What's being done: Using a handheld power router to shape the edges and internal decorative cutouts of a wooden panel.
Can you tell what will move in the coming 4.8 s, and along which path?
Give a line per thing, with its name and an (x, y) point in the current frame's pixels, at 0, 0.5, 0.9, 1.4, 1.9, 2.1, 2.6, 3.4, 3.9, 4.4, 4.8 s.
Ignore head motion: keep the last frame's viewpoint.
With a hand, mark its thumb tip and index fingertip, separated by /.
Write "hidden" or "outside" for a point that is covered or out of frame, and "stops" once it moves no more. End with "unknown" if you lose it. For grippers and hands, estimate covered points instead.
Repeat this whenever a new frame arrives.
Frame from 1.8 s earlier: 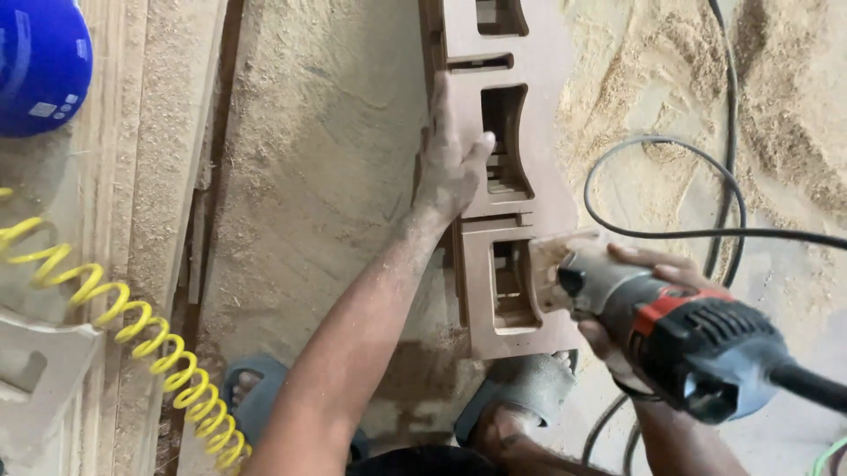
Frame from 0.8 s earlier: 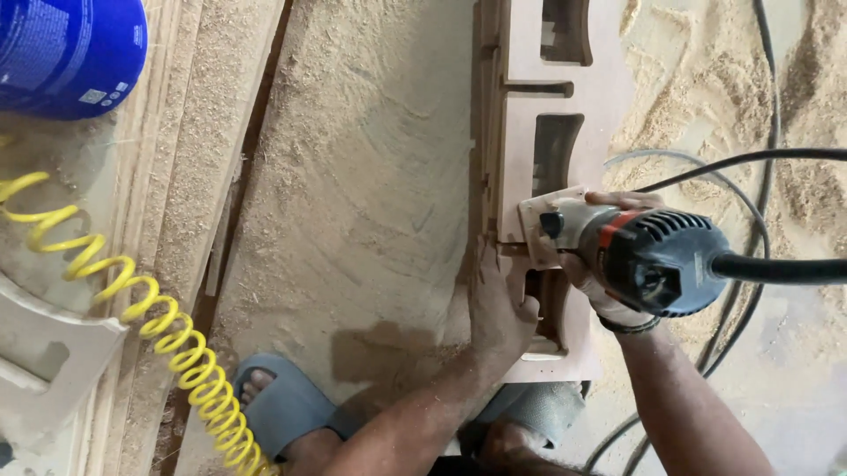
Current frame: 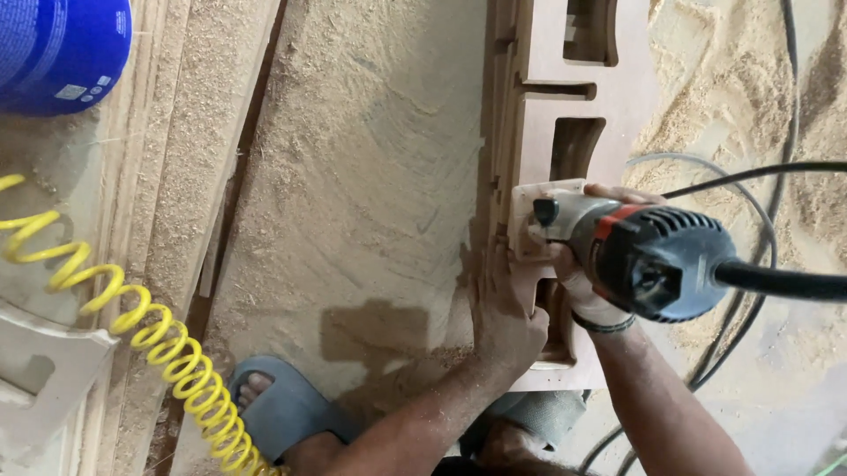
handheld power router: (635, 251) (654, 126) (663, 100) (694, 97) (728, 101) (713, 130) (682, 204) (685, 268) (685, 275) (637, 274) (624, 272)
wooden panel with cutouts: (580, 159) (568, 190) (567, 184) (572, 185) (577, 180) (575, 188) (574, 151) (575, 167) stops
right hand: (542, 243)/(618, 195) (567, 136)/(618, 92) (560, 103)/(577, 112) (598, 110)/(648, 82) (614, 109)/(635, 120) (602, 133)/(621, 137) (594, 208)/(654, 155) (600, 264)/(660, 212) (600, 266)/(663, 220) (551, 266)/(619, 220) (541, 262)/(617, 217)

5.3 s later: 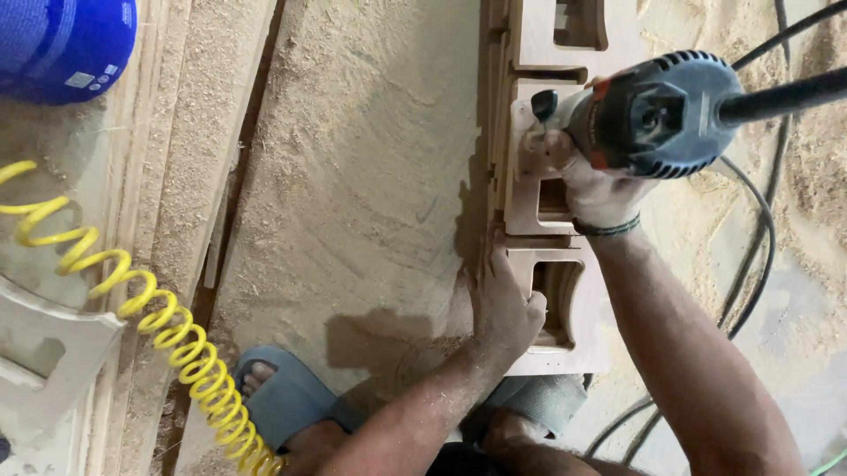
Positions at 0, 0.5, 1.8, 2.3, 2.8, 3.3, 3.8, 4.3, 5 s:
handheld power router: (635, 119) (777, 120) (653, 34) outside outside outside outside outside outside
left hand: (527, 297)/(501, 238) (541, 311)/(485, 254) (552, 200)/(505, 154) stops
right hand: (555, 133)/(615, 91) (660, 116)/(741, 66) (552, 47)/(593, 30) outside outside outside outside outside outside

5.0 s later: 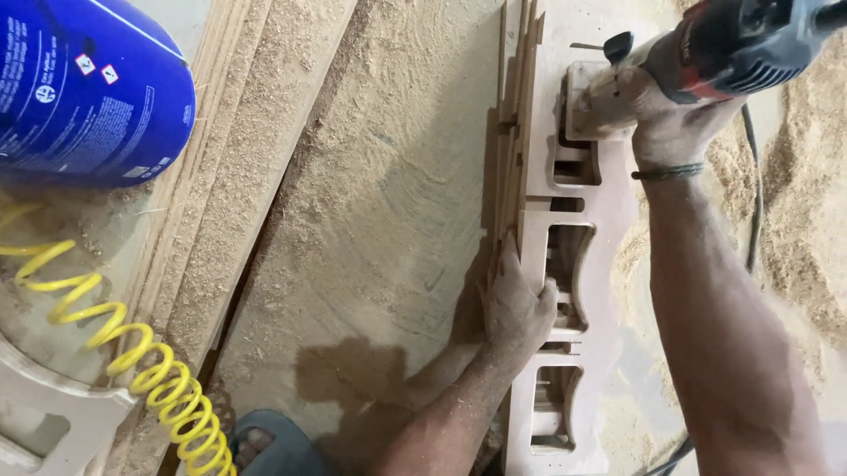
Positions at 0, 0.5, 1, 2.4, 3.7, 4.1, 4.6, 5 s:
handheld power router: (715, 56) (700, 106) (700, 146) (661, 162) (662, 34) (695, 36) (748, 27) outside
wooden panel with cutouts: (572, 272) (571, 271) (572, 271) (571, 273) (569, 273) (572, 272) (570, 273) (564, 230)
left hand: (548, 281)/(507, 234) (546, 281)/(507, 233) (547, 282)/(507, 232) (548, 286)/(510, 228) (545, 286)/(509, 232) (547, 284)/(509, 231) (545, 284)/(512, 243) (552, 224)/(503, 175)
right hand: (620, 67)/(672, 41) (613, 116)/(638, 118) (613, 152)/(630, 158) (584, 168)/(597, 176) (584, 30)/(639, 16) (614, 37)/(698, 10) (663, 43)/(727, 19) (790, 298)/outside

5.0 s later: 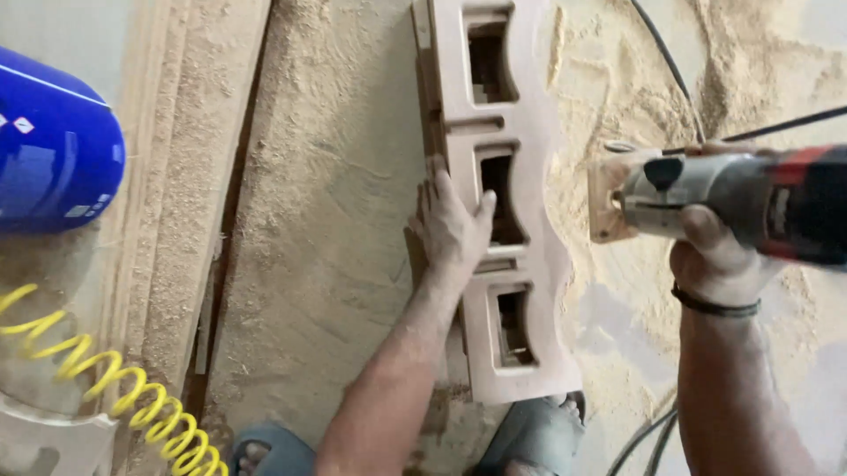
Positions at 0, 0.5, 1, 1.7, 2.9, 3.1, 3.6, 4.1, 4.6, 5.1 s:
handheld power router: (741, 201) (698, 362) (667, 376) (644, 367) (643, 353) (640, 346) (633, 326) (630, 302) (625, 257) (646, 224)
wooden panel with cutouts: (503, 196) (502, 138) (504, 163) (519, 202) (526, 207) (527, 204) (522, 194) (517, 187) (511, 179) (504, 159)
left hand: (491, 193)/(436, 156) (478, 172)/(436, 123) (479, 173)/(439, 124) (482, 175)/(476, 171) (486, 172)/(478, 180) (486, 173)/(478, 178) (480, 174)/(467, 158) (479, 175)/(456, 143) (479, 176)/(447, 130) (484, 176)/(443, 121)
right hand: (689, 209)/(766, 148) (627, 355)/(697, 312) (602, 360)/(659, 322) (598, 367)/(635, 325) (599, 358)/(637, 303) (595, 350)/(636, 298) (582, 332)/(623, 283) (571, 304)/(615, 258) (573, 262)/(620, 218) (587, 232)/(649, 185)

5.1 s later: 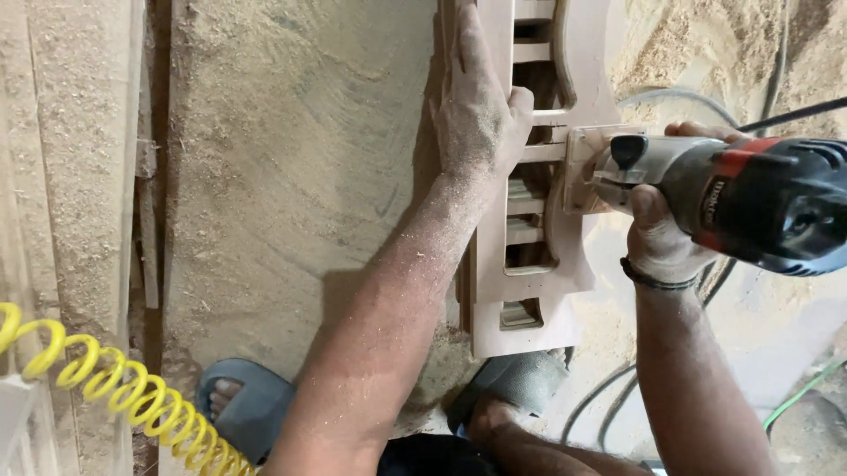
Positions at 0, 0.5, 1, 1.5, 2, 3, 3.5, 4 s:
handheld power router: (735, 193) (759, 165) (770, 145) (778, 111) (740, 146) outside (748, 56) (741, 174)
wooden panel with cutouts: (543, 73) (543, 65) (541, 59) (542, 43) (541, 90) (543, 90) (544, 86) (537, 90)
left hand: (509, 96)/(464, 3) (507, 99)/(463, 3) (508, 98)/(463, 6) (510, 105)/(461, 11) (509, 154)/(465, 77) (519, 148)/(461, 62) stops
right hand: (644, 192)/(757, 139) (661, 167)/(755, 104) (671, 149)/(759, 80) (670, 132)/(756, 59) (625, 154)/(716, 78) outside (629, 65)/(694, 26) (632, 193)/(725, 107)

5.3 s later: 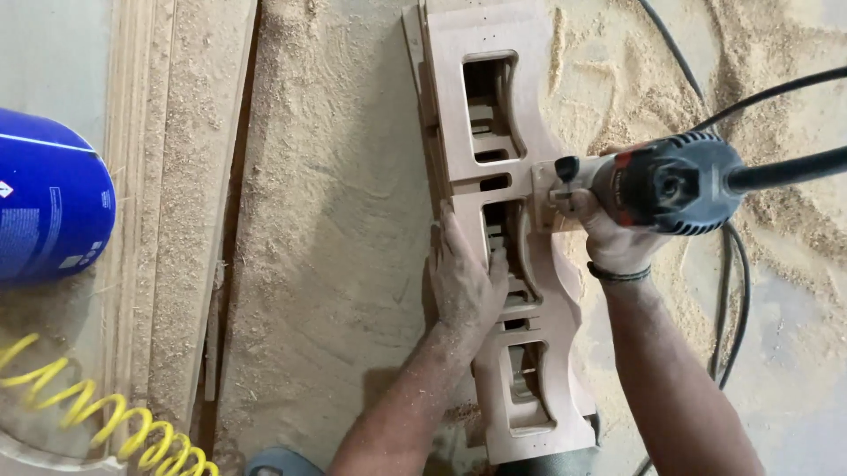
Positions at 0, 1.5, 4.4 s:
handheld power router: (655, 185) (622, 57) hidden
right hand: (568, 185)/(590, 185) (551, 82)/(588, 52) unknown

